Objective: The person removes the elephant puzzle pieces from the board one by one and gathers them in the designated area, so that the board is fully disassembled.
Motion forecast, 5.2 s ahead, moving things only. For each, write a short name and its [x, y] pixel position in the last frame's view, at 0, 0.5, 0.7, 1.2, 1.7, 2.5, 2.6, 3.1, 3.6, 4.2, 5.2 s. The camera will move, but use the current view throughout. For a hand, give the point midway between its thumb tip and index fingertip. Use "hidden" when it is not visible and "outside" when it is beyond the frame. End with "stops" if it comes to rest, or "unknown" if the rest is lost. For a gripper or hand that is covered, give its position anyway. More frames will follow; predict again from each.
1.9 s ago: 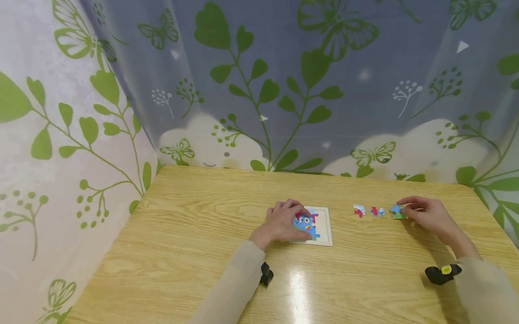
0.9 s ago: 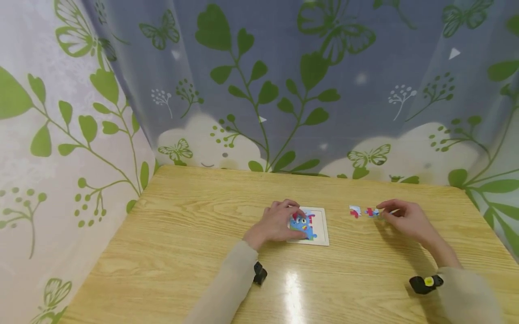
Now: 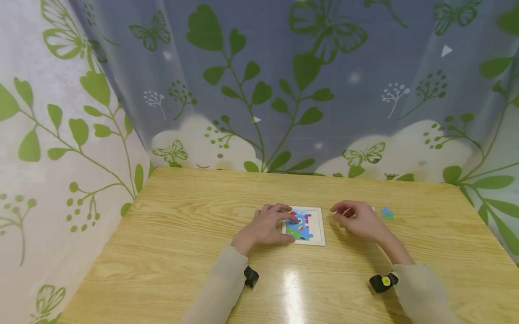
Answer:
right hand: [330, 212] [315, 211] [311, 210] [307, 210] [306, 213] [305, 214] [305, 213] [305, 212] stops

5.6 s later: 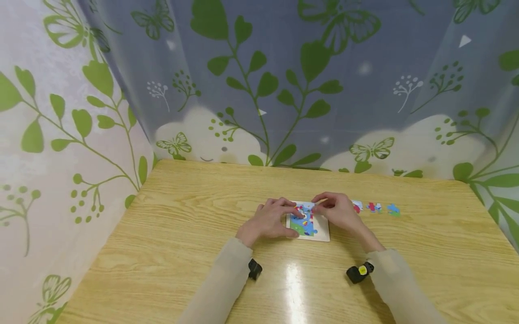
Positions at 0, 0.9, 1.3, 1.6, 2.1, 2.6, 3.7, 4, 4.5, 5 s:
light blue puzzle piece with red tips: [307, 208] [324, 214] [332, 217] [338, 218] [350, 221] [358, 223] [359, 224] stops
right hand: [310, 204] [326, 210] [333, 211] [339, 213] [349, 215] [356, 218] [359, 218] [358, 217] [346, 216] [326, 215]

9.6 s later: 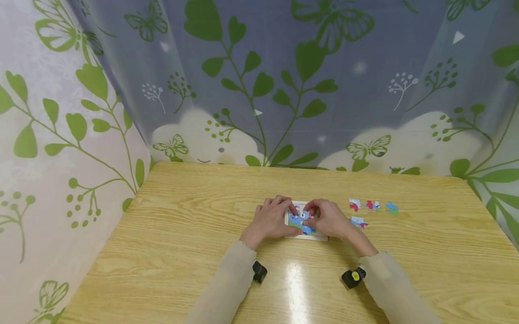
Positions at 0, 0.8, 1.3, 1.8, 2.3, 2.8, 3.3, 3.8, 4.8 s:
blue puzzle piece with elephant eye: [304, 218] [304, 217] [305, 217] [304, 217] [303, 217] [305, 216] [311, 218] [323, 221] [348, 222]
right hand: [302, 214] [302, 214] [303, 214] [305, 212] [305, 209] [306, 209] [311, 210] [323, 211] [344, 212]

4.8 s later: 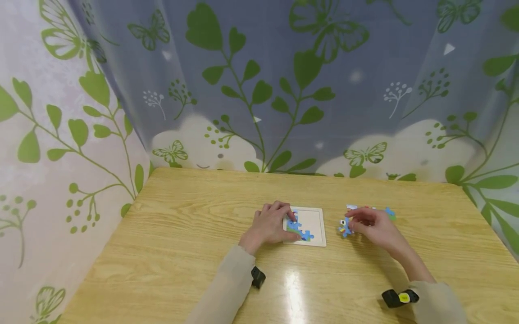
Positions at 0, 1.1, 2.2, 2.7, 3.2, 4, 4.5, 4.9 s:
blue puzzle piece with elephant eye: [345, 227] [368, 230] [376, 229] stops
right hand: [342, 217] [364, 219] [370, 218] [371, 220] [364, 220] [335, 223] [321, 224] [313, 227]

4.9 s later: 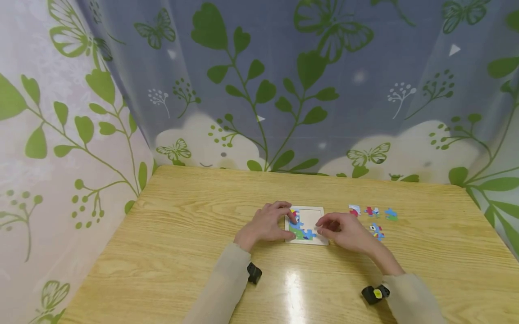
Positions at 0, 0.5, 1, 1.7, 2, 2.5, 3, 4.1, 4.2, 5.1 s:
blue and green puzzle piece with dark spot: [308, 235] [308, 235] [308, 235] [308, 234] [307, 233] [306, 233] [309, 233] [337, 235] [340, 234] [370, 237]
right hand: [315, 226] [309, 230] [308, 231] [307, 231] [308, 231] [310, 229] [311, 228] [338, 229] [341, 229] [370, 229]

